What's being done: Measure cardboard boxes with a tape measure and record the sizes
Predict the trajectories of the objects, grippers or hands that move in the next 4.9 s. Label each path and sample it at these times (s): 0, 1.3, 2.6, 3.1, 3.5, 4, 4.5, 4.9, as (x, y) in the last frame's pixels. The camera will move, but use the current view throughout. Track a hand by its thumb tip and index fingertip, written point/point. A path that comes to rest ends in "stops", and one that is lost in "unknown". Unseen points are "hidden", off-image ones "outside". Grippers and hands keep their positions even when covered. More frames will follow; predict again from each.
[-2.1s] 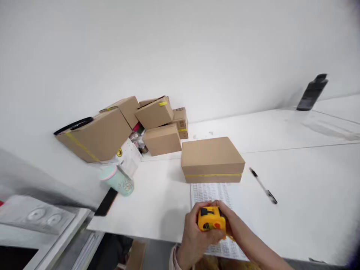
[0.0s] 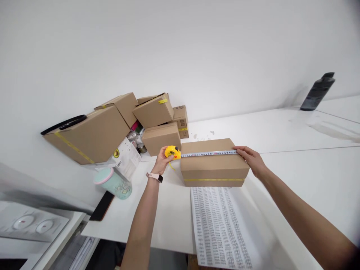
yellow tape measure: (173, 153) (173, 154) (235, 198) (237, 201) (237, 201) (237, 202) (236, 203) (234, 202)
left hand: (175, 156)/(170, 148) (177, 156)/(173, 150) (250, 214)/(227, 184) (254, 218)/(228, 186) (254, 217)/(228, 187) (255, 219)/(229, 187) (251, 220)/(227, 189) (249, 216)/(228, 188)
right hand: (236, 150)/(234, 150) (237, 150)/(241, 155) (206, 142)/(208, 141) stops

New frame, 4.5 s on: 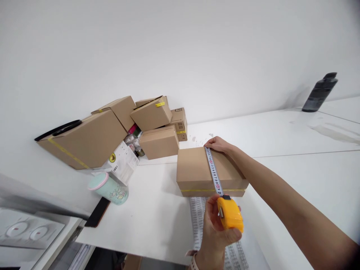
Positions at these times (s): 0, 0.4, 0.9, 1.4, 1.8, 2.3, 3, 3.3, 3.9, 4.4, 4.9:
yellow tape measure: (230, 213) (228, 211) (177, 198) (169, 179) (205, 235) (225, 229) (242, 255) (243, 257) (245, 258) (246, 258) (172, 211)
flat cardboard box with yellow tape stripe: (210, 172) (210, 172) (210, 172) (217, 179) (214, 180) (214, 183) stops
left hand: (242, 235)/(220, 197) (240, 230)/(221, 197) (186, 207)/(171, 190) (173, 184)/(165, 167) (212, 253)/(195, 207) (241, 262)/(218, 214) outside/(229, 232) outside/(227, 230) outside/(227, 229) outside/(228, 231) (183, 223)/(161, 200)
right hand: (205, 144)/(207, 147) (202, 144)/(205, 147) (259, 172)/(249, 171) (250, 177)/(248, 166) (243, 162)/(240, 155) (214, 148)/(210, 150) (210, 152)/(212, 157) (208, 155)/(212, 157) (208, 155)/(211, 157) (208, 156)/(211, 157) (243, 145)/(237, 140)

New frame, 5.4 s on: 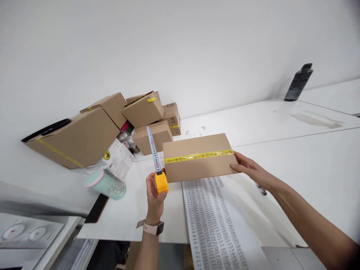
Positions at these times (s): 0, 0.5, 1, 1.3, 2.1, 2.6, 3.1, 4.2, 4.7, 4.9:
yellow tape measure: (161, 182) (167, 195) (207, 256) (200, 226) (179, 157) stops
black and clear pen: (259, 185) (259, 185) (259, 185) (259, 185) (251, 177) (250, 188) (235, 193) (234, 177) stops
left hand: (166, 189)/(156, 174) (175, 207)/(164, 188) unknown
right hand: (232, 163)/(223, 149) (225, 171)/(227, 162) (260, 170)/(253, 168) (231, 184)/(221, 179) (249, 172)/(245, 169) (246, 181)/(239, 190) (225, 188)/(223, 198) (220, 181)/(224, 185) (222, 182)/(228, 189) (221, 182)/(227, 189)

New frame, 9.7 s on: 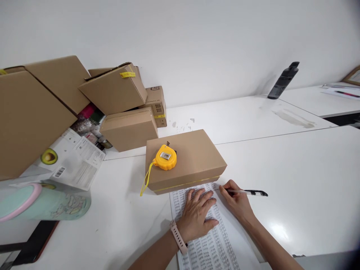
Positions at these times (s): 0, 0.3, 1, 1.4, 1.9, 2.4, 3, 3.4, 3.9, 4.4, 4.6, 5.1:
yellow tape measure: (166, 157) (166, 157) (166, 157) (166, 157) (166, 155) (200, 218) (140, 174) (135, 161) (133, 157) stops
black and clear pen: (242, 191) (243, 191) (242, 202) (234, 200) (252, 222) stops
left hand: (220, 224)/(218, 202) (220, 224)/(218, 202) (219, 224)/(218, 202) (211, 222)/(215, 213) (177, 165)/(158, 148) (198, 243)/(210, 228) (149, 192)/(139, 172) (138, 169)/(133, 158) (135, 163)/(131, 154) (132, 161)/(130, 153) stops
right hand: (219, 185)/(226, 194) (219, 185)/(226, 193) (230, 185)/(226, 181) (241, 188)/(226, 177) (256, 188)/(245, 176) (243, 238)/(225, 246) (245, 153)/(245, 162) (215, 143)/(221, 152) (211, 142)/(220, 152) (209, 143)/(212, 149) stops

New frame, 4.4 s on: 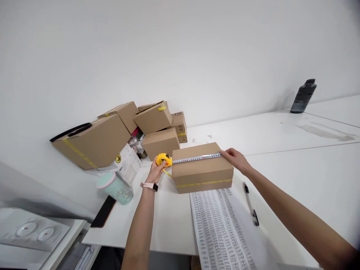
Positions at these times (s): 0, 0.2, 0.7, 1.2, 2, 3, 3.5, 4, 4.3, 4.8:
yellow tape measure: (164, 160) (164, 160) (163, 160) (163, 161) (198, 217) (210, 178) (229, 216) (217, 198) (213, 187) (216, 212)
left hand: (166, 160)/(164, 156) (166, 161)/(163, 157) (165, 162)/(162, 157) (165, 162)/(163, 157) (205, 234)/(195, 204) (213, 184)/(204, 179) (221, 187)/(221, 190) (209, 176)/(214, 174) (205, 167)/(213, 169) (209, 187)/(210, 180)
right hand: (220, 151)/(225, 157) (220, 151)/(223, 156) (220, 151)/(223, 156) (220, 150)/(219, 157) (214, 144)/(220, 146) (191, 144)/(195, 148) (192, 140)/(196, 143) (188, 136)/(193, 139) (186, 139)/(192, 141) (193, 146)/(198, 150)

